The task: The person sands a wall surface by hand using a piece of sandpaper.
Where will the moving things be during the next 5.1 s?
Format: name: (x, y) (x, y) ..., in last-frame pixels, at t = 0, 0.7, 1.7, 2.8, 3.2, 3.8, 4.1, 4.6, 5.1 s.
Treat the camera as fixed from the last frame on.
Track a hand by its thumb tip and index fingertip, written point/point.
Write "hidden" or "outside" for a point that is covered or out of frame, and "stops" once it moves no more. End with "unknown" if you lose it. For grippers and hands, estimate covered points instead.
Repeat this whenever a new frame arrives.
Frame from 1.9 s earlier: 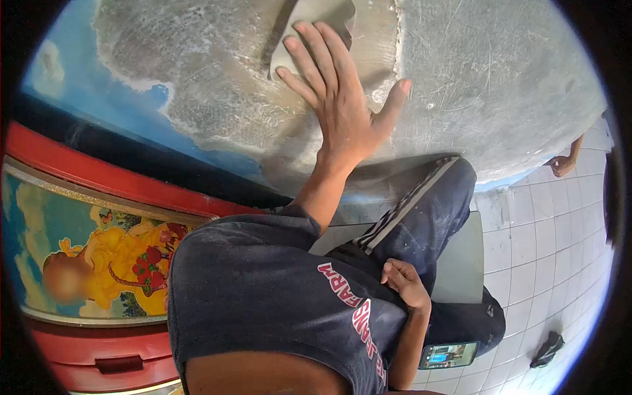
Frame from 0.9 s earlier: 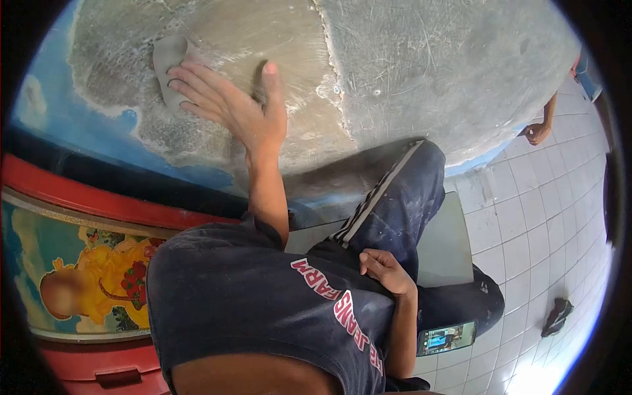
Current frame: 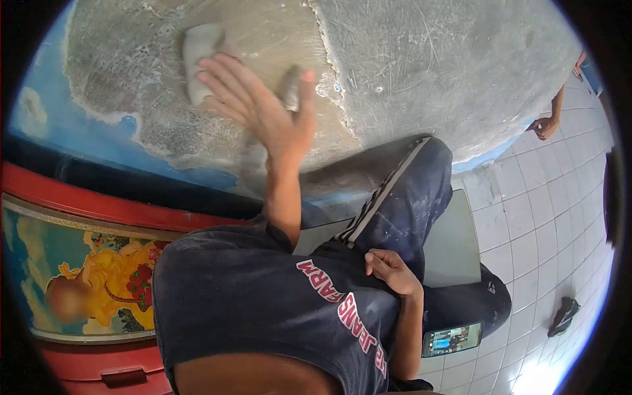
gray sandpaper piece: (206, 62) (212, 71) (201, 60) (268, 74) (277, 63) (189, 76) (254, 61) (265, 57) (212, 63)
left hand: (315, 74)/(219, 56) (319, 85)/(222, 66) (321, 69)/(211, 56) (349, 101)/(262, 71) (355, 100)/(269, 63) (302, 81)/(201, 74) (339, 92)/(248, 64) (349, 99)/(267, 57) (324, 86)/(233, 54)

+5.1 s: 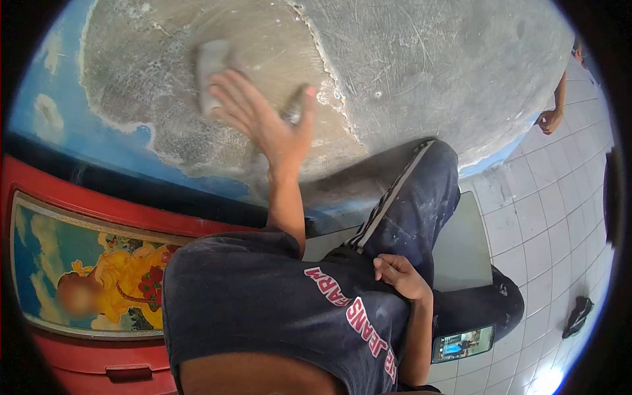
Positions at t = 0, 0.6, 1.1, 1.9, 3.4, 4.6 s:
gray sandpaper piece: (218, 76) (291, 68) (207, 83) (298, 77) (222, 75) (243, 74)
left hand: (323, 94)/(237, 67) (366, 114)/(296, 71) (305, 83)/(215, 79) (370, 114)/(302, 75) (319, 83)/(230, 71) (332, 92)/(248, 72)
right hand: (375, 261)/(379, 279) (374, 258)/(378, 276) (371, 268)/(379, 281) (479, 341)/(478, 361) (488, 346)/(477, 368) (489, 344)/(483, 366)

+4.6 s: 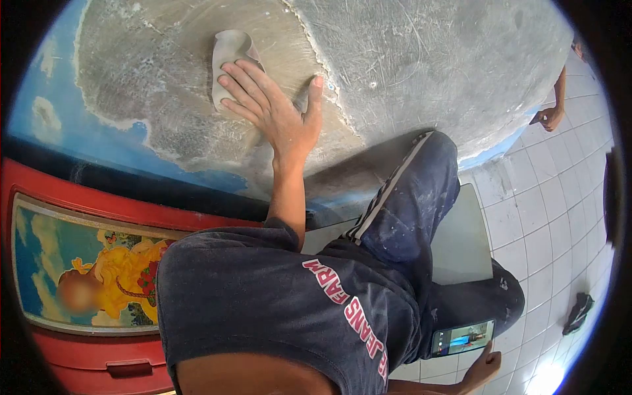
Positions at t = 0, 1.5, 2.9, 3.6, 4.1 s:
gray sandpaper piece: (235, 67) (166, 71) (191, 65) (234, 61) (179, 59)
left hand: (325, 83)/(240, 65) (264, 61)/(175, 66) (298, 69)/(204, 59) (317, 90)/(240, 60) (285, 65)/(194, 55)
right hand: (488, 339)/(483, 361) (374, 246)/(374, 262) (370, 248)/(367, 258) stops

